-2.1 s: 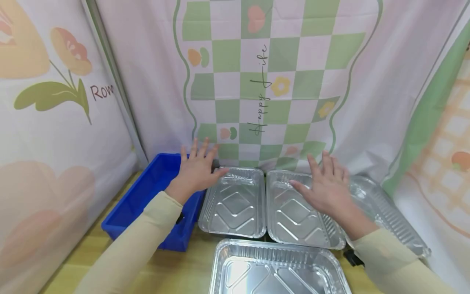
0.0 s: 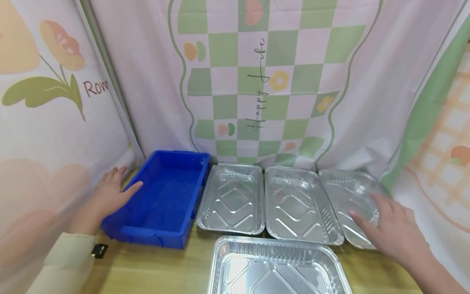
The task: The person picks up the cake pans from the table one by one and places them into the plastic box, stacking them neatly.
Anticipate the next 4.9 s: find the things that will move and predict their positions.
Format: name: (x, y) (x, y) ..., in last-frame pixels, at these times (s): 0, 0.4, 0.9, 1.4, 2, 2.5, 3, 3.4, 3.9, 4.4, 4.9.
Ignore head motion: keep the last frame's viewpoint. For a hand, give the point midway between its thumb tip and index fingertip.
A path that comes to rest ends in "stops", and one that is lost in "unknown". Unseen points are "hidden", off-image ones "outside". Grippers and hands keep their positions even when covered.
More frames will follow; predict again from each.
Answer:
aluminum foil cake pan: (278, 274) (278, 274) (278, 274) (278, 274) (278, 274) (278, 274) (276, 275) (274, 276) (268, 278) stops
left hand: (143, 174) (134, 184) (131, 194) (130, 202) unknown
right hand: (371, 201) (367, 215) (358, 233) (357, 248) (350, 249) (345, 251) (343, 253) (342, 257) (341, 269) stops

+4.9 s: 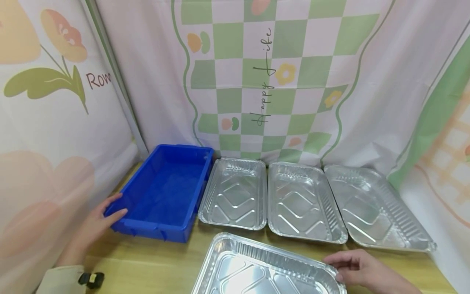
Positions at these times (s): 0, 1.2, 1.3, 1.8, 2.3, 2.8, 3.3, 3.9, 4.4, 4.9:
aluminum foil cake pan: (268, 277) (261, 275) (260, 274) (257, 270) (255, 264) (251, 253) (248, 238) (239, 222) (231, 212) (220, 203)
right hand: (342, 267) (336, 257) (336, 255) (336, 251) (334, 244) (330, 236) (325, 229) (314, 218) (305, 211) (294, 206)

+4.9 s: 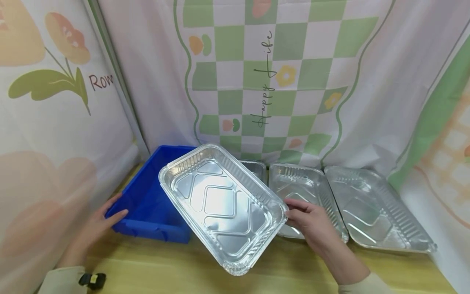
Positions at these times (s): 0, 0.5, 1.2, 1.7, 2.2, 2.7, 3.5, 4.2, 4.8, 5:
aluminum foil cake pan: (221, 203) (210, 204) (205, 192) (197, 189) (193, 184) (185, 181) (179, 176) (174, 179) (166, 183) (164, 186)
right hand: (294, 207) (282, 204) (273, 199) (263, 197) (254, 196) (241, 196) (226, 194) (219, 196) (208, 198) (203, 205)

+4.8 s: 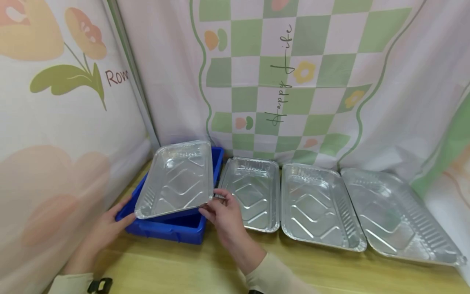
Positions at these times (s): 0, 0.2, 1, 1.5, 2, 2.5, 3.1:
right hand: (220, 198) (215, 204) (217, 207) (227, 203) (257, 200) (302, 196) (371, 201)

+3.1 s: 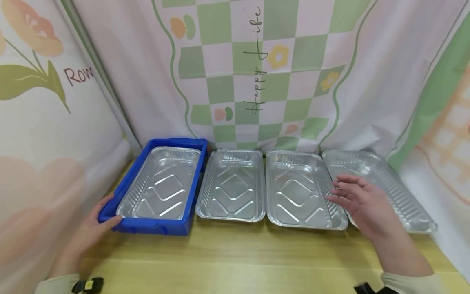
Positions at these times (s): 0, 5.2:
right hand: (347, 182) (443, 211)

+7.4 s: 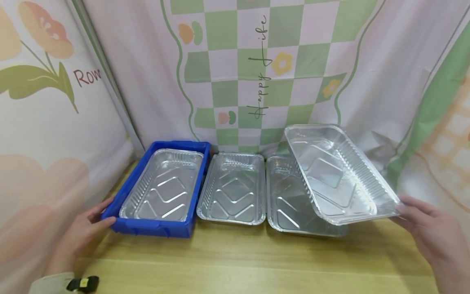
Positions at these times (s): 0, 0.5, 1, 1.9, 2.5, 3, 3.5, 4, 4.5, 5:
aluminum foil cake pan: (336, 174) (323, 173) (314, 171) (303, 168) (293, 167) (284, 169) (277, 168) (268, 167) (259, 167) (250, 169)
right hand: (408, 203) (390, 200) (380, 197) (368, 194) (355, 191) (346, 191) (338, 190) (328, 189) (316, 189) (307, 190)

